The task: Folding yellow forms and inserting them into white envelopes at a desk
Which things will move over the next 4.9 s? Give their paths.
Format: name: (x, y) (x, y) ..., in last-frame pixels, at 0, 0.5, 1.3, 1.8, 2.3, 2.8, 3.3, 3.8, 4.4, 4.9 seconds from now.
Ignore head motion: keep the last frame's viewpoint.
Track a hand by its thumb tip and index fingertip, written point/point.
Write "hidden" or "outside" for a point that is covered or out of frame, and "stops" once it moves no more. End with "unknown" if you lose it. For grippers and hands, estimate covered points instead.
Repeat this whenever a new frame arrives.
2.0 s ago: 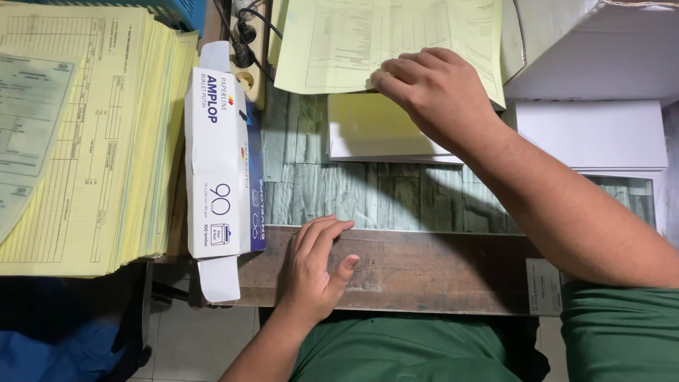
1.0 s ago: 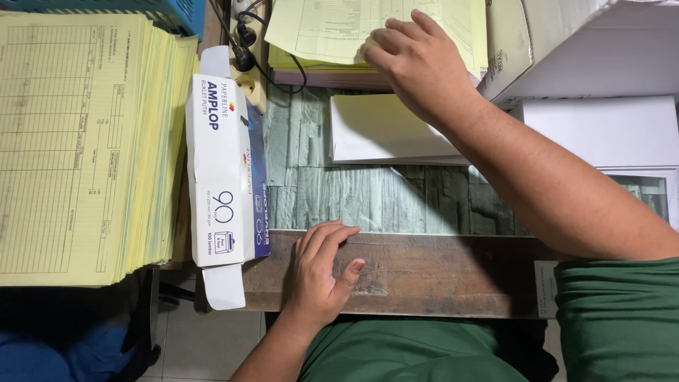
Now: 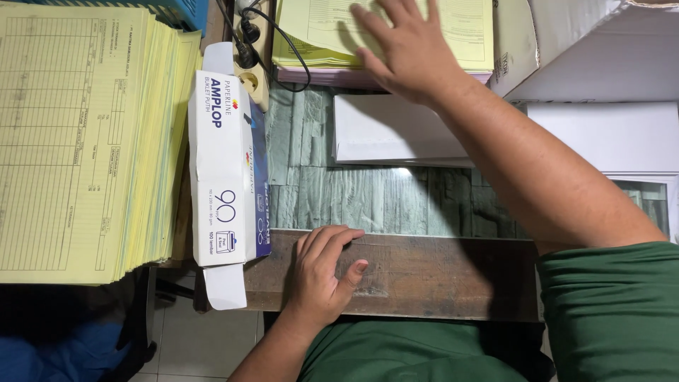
yellow printed form: (382, 21) (384, 24) (387, 32) (394, 42) stops
white envelope: (403, 128) (403, 128) (403, 128) (403, 128) (438, 150) (438, 213) (440, 205) (444, 195) (432, 181) (439, 214)
creased yellow form: hidden hidden hidden hidden hidden hidden (438, 230) (444, 216) (498, 214) (510, 125)
left hand: (363, 263)/(363, 235) (362, 265)/(364, 241) (369, 268)/(367, 244) (452, 272)/(447, 246) (422, 182)/(423, 143) (442, 245)/(426, 147) (436, 230)/(414, 141) (442, 215)/(411, 134) (445, 218)/(403, 126) (434, 209)/(443, 184)
right hand: (357, 50)/(355, 9) (332, 70)/(326, 27) (436, 36)/(431, 13) (454, 170)/(440, 144) (479, 165)/(477, 170) (483, 203)/(479, 212) (513, 251)/(486, 215) (485, 247)/(460, 205) (563, 244)/(525, 213) (541, 152)/(537, 144)

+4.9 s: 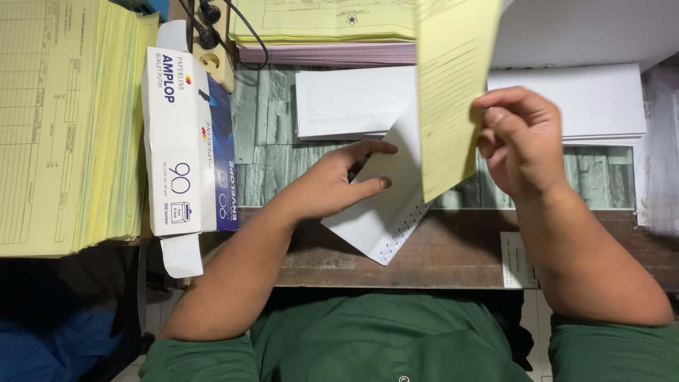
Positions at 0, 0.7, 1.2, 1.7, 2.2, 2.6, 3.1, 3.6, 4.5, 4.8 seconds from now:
white envelope: (395, 186) (393, 225) (501, 181) (595, 84) (553, 102) (558, 102) (558, 107) stops
creased yellow form: (454, 90) (395, 181) (393, 156) (392, 159) (394, 160) (393, 161) (379, 143) (393, 147) (401, 142) (393, 156)
left hand: (382, 177)/(395, 154) (387, 171)/(400, 184) (370, 167)/(391, 160) (373, 162)/(392, 153) (378, 161)/(396, 156) (378, 163)/(395, 158) (374, 170)/(377, 128) (377, 174)/(384, 139) (361, 156)/(377, 134) (355, 157)/(371, 147)
right hand: (485, 116)/(480, 108) (435, 176)/(421, 124) (577, 148)/(558, 150) outside (572, 142)/(584, 83) (533, 128)/(549, 97) (443, 160)/(433, 120) (416, 157)/(423, 146) (453, 127)/(448, 119) (444, 132)/(433, 109)

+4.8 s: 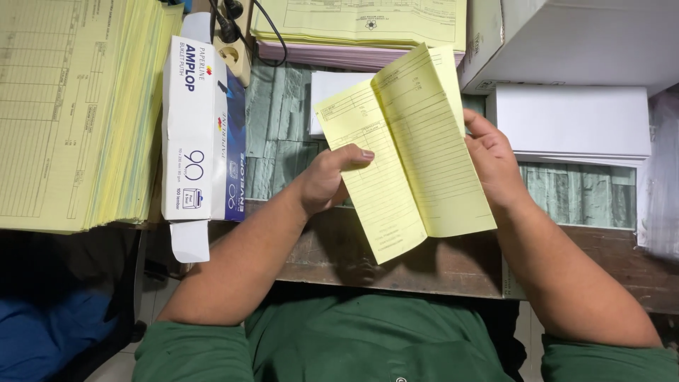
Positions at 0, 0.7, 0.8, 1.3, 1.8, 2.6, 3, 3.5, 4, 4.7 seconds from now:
creased yellow form: (405, 156) (442, 113) (442, 113) (437, 88) (443, 106) (393, 221) stops
left hand: (368, 154)/(384, 145) (364, 142)/(370, 110) (377, 143)/(369, 104) (352, 111)/(347, 89) (344, 109)/(336, 87) (378, 228)/(353, 175) (392, 240)/(372, 189) (379, 248)/(337, 183) (393, 250)/(378, 167) (368, 237)/(345, 166)
right hand: (458, 136)/(449, 113) (522, 107)/(517, 89) (522, 101)/(517, 91) (529, 111)/(542, 100) (548, 122)/(569, 101) (439, 223)/(455, 183) (396, 232)/(414, 186) (401, 238)/(436, 188) (387, 226)/(406, 166) (403, 223)/(427, 168)

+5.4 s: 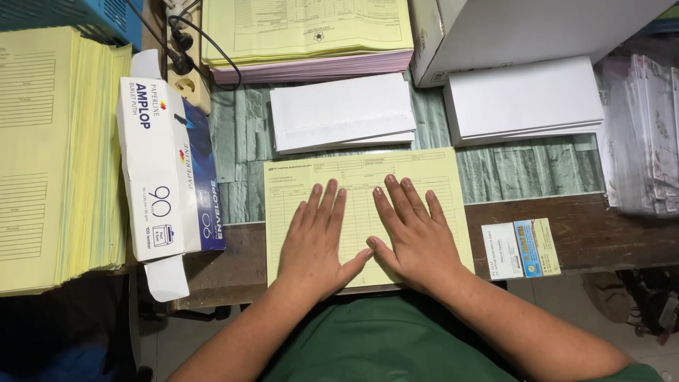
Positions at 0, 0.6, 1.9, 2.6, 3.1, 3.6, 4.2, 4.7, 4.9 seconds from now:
creased yellow form: (366, 221) (362, 223) (363, 221) (338, 227) (367, 139) (285, 3) (275, 23) (291, 20) (292, 18)
left hand: (368, 256)/(343, 195) (359, 250)/(329, 180) (361, 276)/(313, 209) (318, 292)/(326, 283) (299, 270)/(258, 263) (324, 254)/(311, 222) (326, 253)/(313, 220) stops
right hand: (368, 240)/(376, 192) (368, 230)/(378, 174) (368, 266)/(380, 205) (395, 284)/(380, 269) (454, 117)/(443, 103) outside/(331, 9) (333, 36)/(312, 37) (333, 59)/(319, 35) (321, 53)/(319, 38)

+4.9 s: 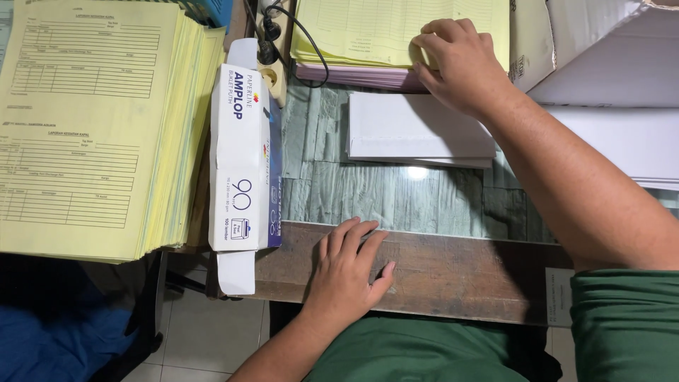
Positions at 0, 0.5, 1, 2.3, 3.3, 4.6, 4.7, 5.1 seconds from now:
creased yellow form: (399, 24) (400, 22) (401, 24) (415, 55) stops
white envelope: (421, 125) (421, 125) (421, 125) (422, 134) (461, 214) (458, 185) (458, 179) (440, 172)
folded yellow form: hidden hidden hidden hidden hidden (475, 190) (480, 186) (518, 221)
left hand: (391, 266)/(384, 235) (391, 265)/(384, 234) (390, 264)/(383, 232) (402, 175)/(423, 150) (458, 250)/(452, 161) (449, 212)/(416, 134) (450, 207)/(411, 130) (453, 212)/(411, 124)
right hand: (417, 64)/(416, 47) (438, 27)/(445, 11) (451, 18)/outside (473, 178)/(469, 146) (506, 230)/(503, 236) (475, 228)/(471, 217) (483, 227)/(475, 216) (591, 229)/(561, 225)

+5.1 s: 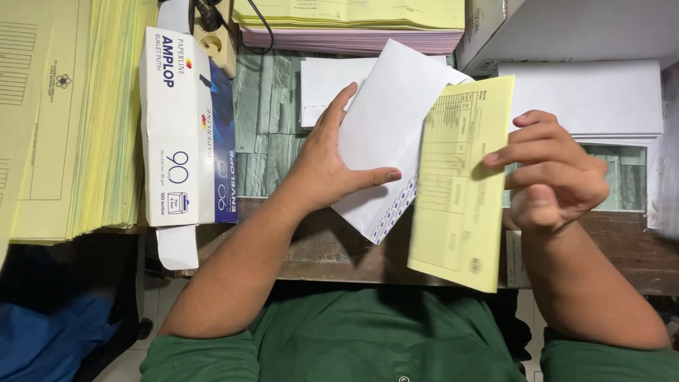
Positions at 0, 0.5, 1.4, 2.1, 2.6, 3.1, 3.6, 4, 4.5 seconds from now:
white envelope: (390, 138) (396, 153) (433, 162) (470, 98) (467, 103) (465, 115) (532, 95) (583, 79) (580, 98)
folded yellow form: (463, 183) (552, 179) (401, 187) (380, 143) (382, 143) (386, 151) (390, 151) stops
left hand: (396, 177)/(354, 85) (380, 142)/(375, 124) (388, 177)/(398, 168) (367, 138)/(370, 129) (365, 139)/(368, 130) (356, 143)/(363, 119) (364, 146)/(370, 134) (369, 145)/(375, 128) (369, 144)/(374, 129)
right hand: (531, 185)/(506, 184) (593, 148)/(605, 145) (470, 145)/(472, 109) (515, 124)/(534, 75) (516, 125)/(534, 103) (515, 138)/(516, 117) unknown

